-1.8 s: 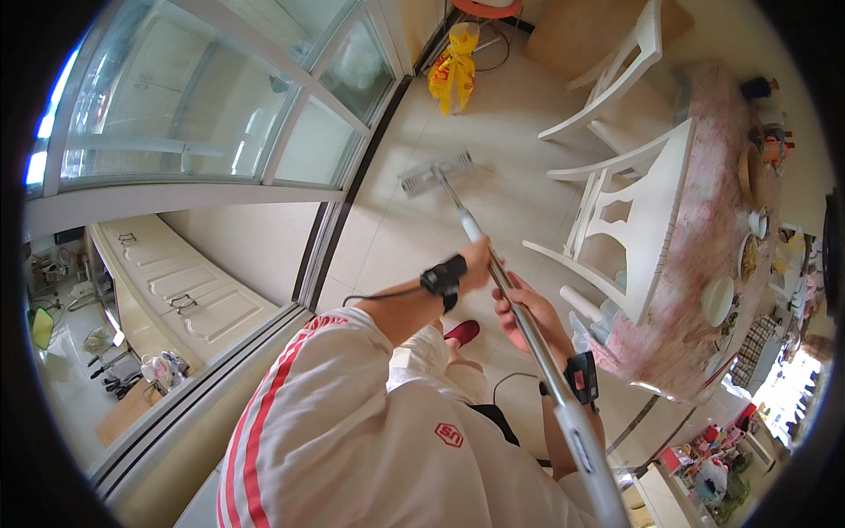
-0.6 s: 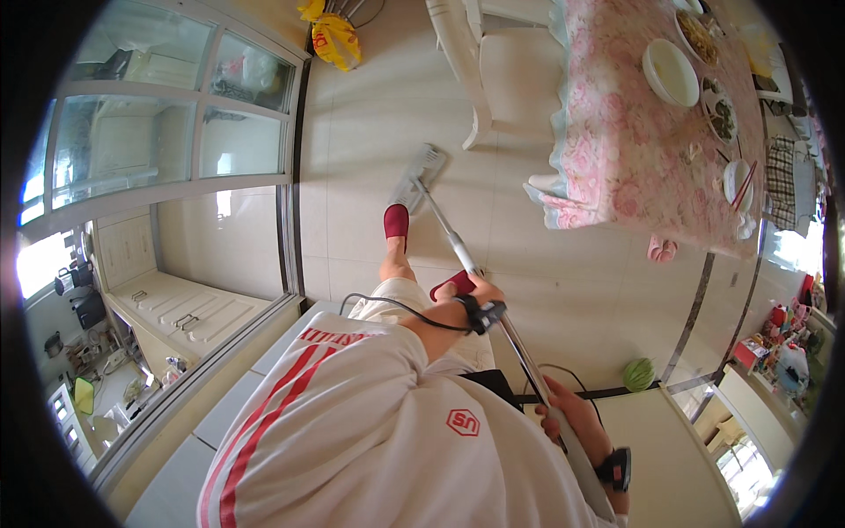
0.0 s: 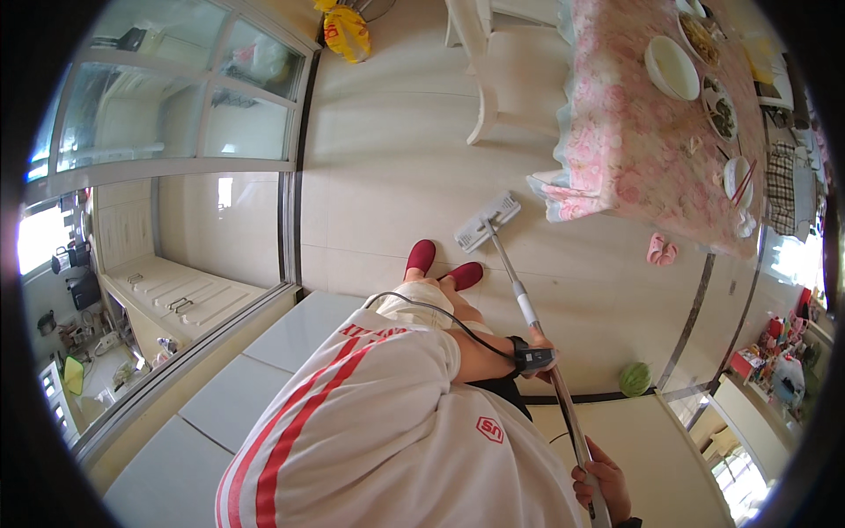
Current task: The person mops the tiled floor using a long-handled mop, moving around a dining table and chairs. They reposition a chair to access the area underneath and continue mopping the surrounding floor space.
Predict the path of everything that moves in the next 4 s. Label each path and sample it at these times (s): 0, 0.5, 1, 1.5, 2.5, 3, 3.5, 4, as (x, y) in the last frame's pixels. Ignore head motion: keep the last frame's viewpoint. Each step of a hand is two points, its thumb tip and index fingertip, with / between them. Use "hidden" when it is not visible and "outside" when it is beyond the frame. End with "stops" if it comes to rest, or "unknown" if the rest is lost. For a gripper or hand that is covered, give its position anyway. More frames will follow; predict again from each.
long-handled flat mop: (531, 317) (413, 272) (360, 268) (498, 286) (405, 317) (392, 323) (552, 357) (604, 369)
left hand: (561, 360)/(546, 356) (407, 244)/(407, 250) (353, 242)/(356, 245) (537, 283)/(531, 285) (390, 286)/(389, 290) (380, 291)/(384, 299) (545, 321)/(541, 330) (616, 372)/(607, 381)
right hand: (590, 465)/(586, 438) (459, 332)/(452, 308) (370, 298)/(372, 283) (611, 392)/(598, 376) (447, 363)/(437, 343) (426, 360)/(423, 342) (613, 432)/(609, 408) (639, 485)/(638, 466)

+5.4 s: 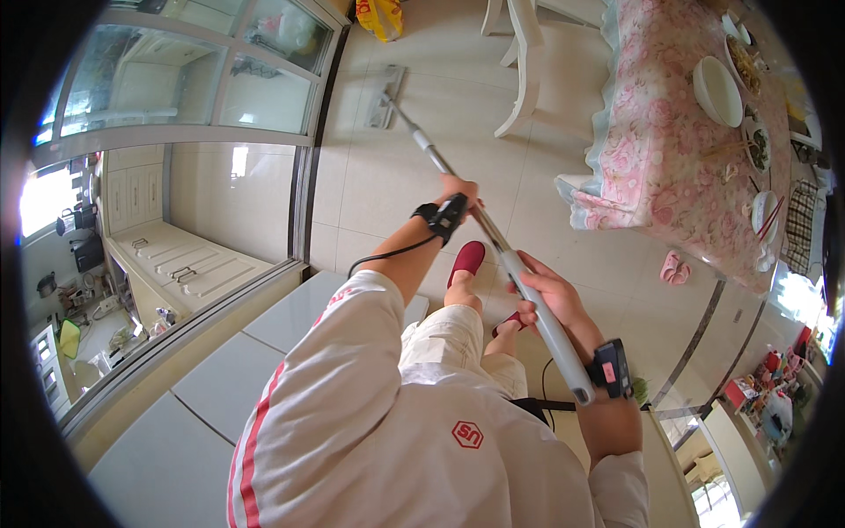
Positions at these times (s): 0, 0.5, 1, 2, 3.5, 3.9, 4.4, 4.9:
long-handled flat mop: (483, 222) (512, 251) (576, 414) (603, 422) (607, 406) (619, 428) (652, 405) (645, 411)
left hand: (473, 187)/(471, 190) (505, 293)/(503, 287) (573, 391)/(563, 393) (599, 399)/(590, 381) (604, 381)/(596, 369) (603, 438)/(601, 414) (653, 376)/(652, 367) (640, 386)/(635, 382)
right hand: (525, 274)/(514, 254) (566, 387)/(553, 375) (591, 478)/(587, 460) (611, 484)/(609, 464) (604, 471)/(598, 451) (588, 512)/(588, 493) (646, 457)/(646, 436) (646, 459)/(641, 444)

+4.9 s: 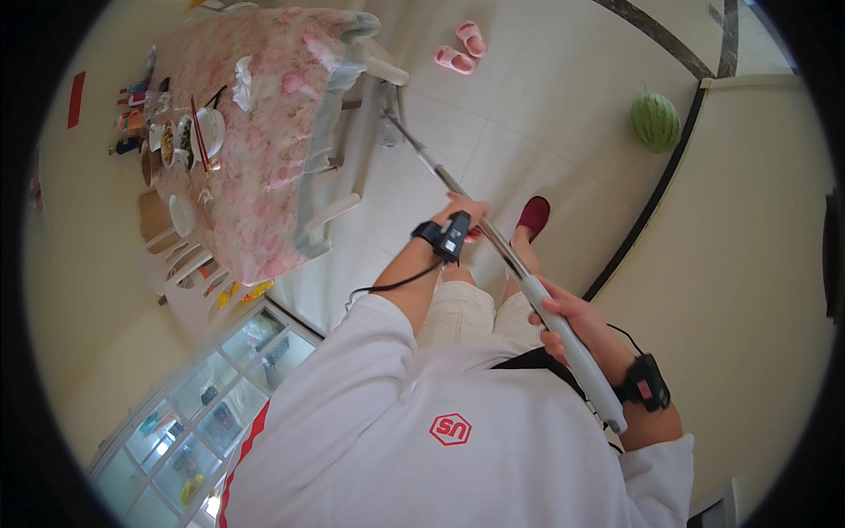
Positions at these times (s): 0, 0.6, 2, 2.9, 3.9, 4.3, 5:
long-handled flat mop: (494, 238) (577, 274) (582, 176) (548, 211) (490, 252) (556, 73) (530, 117)
left hand: (486, 213)/(478, 219) (582, 252)/(540, 244) (614, 150)/(638, 177) (605, 167)/(586, 189) (483, 239)/(497, 246) (598, 22)/(616, 37) (538, 74)/(539, 116)
right hand: (550, 299)/(534, 280) (674, 366)/(647, 341) (772, 219)/(739, 199) (802, 254)/(742, 194) (505, 237)/(505, 238) unknown

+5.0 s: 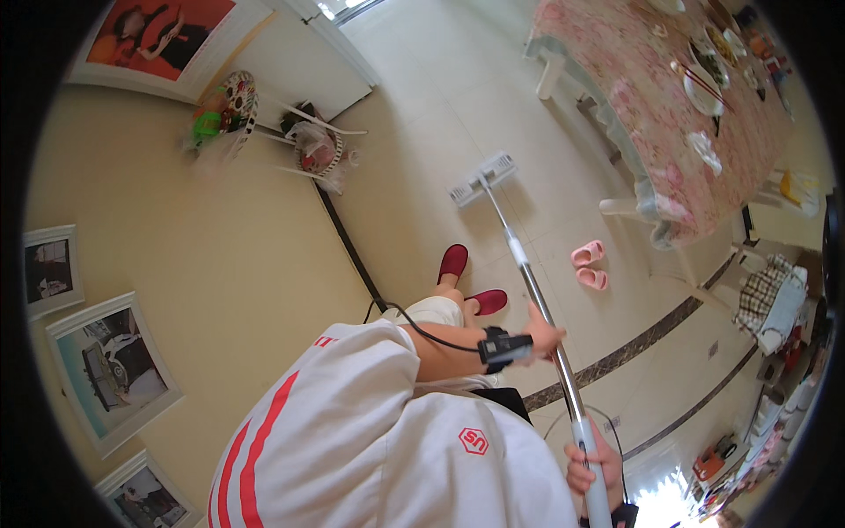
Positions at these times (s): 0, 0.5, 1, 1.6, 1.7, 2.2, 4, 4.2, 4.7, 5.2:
long-handled flat mop: (544, 310) (433, 187) (498, 252) (535, 342) (521, 334) (452, 301) (452, 267) (477, 282) (535, 290) (509, 264)
left hand: (559, 329)/(532, 306) (431, 162)/(423, 163) (489, 225)/(473, 223) (557, 343)/(542, 342) (544, 331)/(534, 332) (436, 272)/(439, 277) (437, 244)/(424, 251) (468, 252)/(464, 259) (577, 319)/(539, 308) (502, 231)/(479, 222)
right hand: (592, 449)/(583, 414) (452, 206)/(440, 203) (547, 298)/(528, 302) (620, 436)/(608, 402) (610, 430)/(598, 390) (492, 344)/(478, 310) (494, 306)/(480, 291) (535, 333)/(518, 320) (631, 432)/(614, 417) (555, 330)/(539, 314)

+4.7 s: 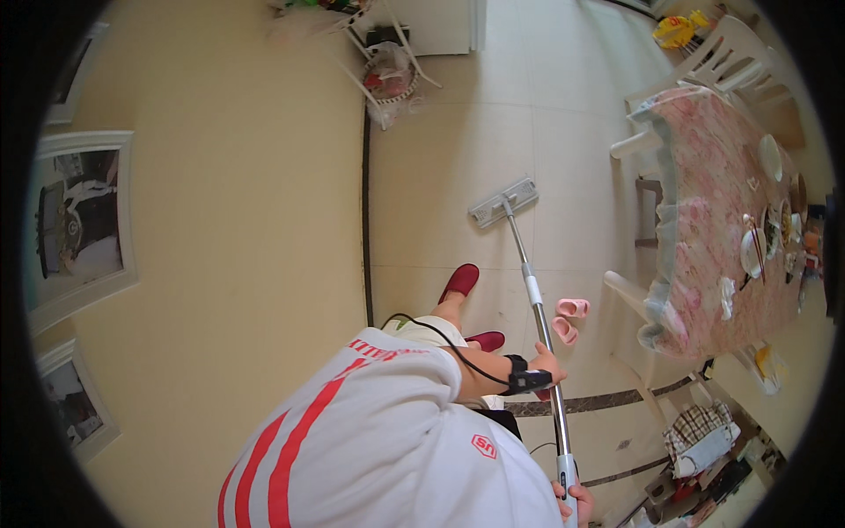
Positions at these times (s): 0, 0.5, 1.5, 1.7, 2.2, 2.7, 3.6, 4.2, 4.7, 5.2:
long-handled flat mop: (544, 330) (544, 300) (528, 413) (527, 431) (540, 439) (461, 377) (602, 447) (563, 488) (570, 425) (518, 465)
left hand: (563, 372)/(532, 344) (543, 262)/(524, 241) (525, 440)/(511, 428) (528, 448)/(514, 435) (542, 407)/(525, 389) (453, 337)/(449, 334) (607, 427)/(589, 415) outside outside outside
right hand: (572, 489)/(561, 471) (568, 385)/(557, 363) outside/(515, 520) outside/(517, 522) (547, 506)/(548, 480) (480, 435)/(478, 399) (621, 501)/(614, 495) (546, 404)/(544, 406) (579, 349)/(576, 350) (519, 398)/(519, 394)

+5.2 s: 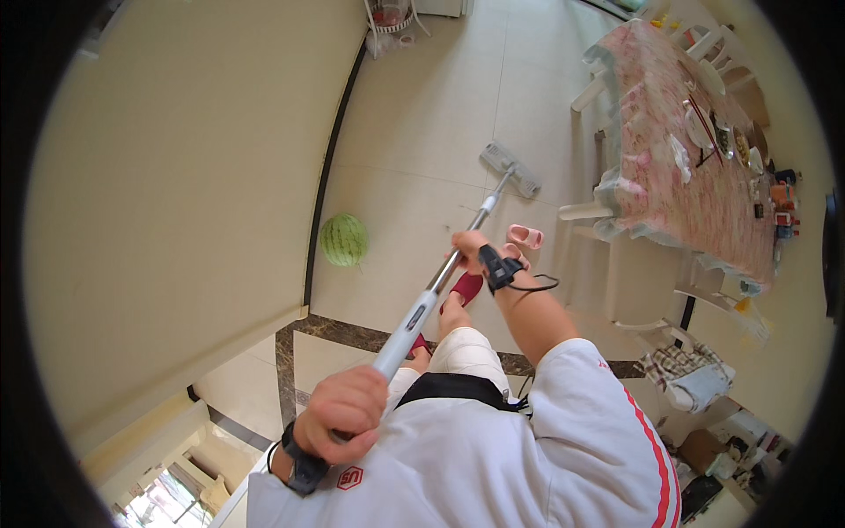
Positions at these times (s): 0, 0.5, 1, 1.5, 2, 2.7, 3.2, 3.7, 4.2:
long-handled flat mop: (445, 272) (364, 392) (469, 339) (559, 247) (512, 272) (544, 245) (564, 236) (472, 280) (479, 281)
left hand: (375, 431)/(361, 431) outside outside (550, 356)/(525, 366) (504, 462)/(481, 465) (507, 368)/(492, 384) (513, 444)/(487, 450) (510, 353)/(498, 367) (447, 498)/(419, 507)
right hand: (455, 241)/(456, 241) (377, 332)/(380, 332) (461, 271)/(464, 275) (545, 218)/(544, 223) (492, 241)/(489, 244) (528, 219)/(526, 224) (508, 242)/(506, 246) (533, 219)/(533, 223) (460, 253)/(459, 259)

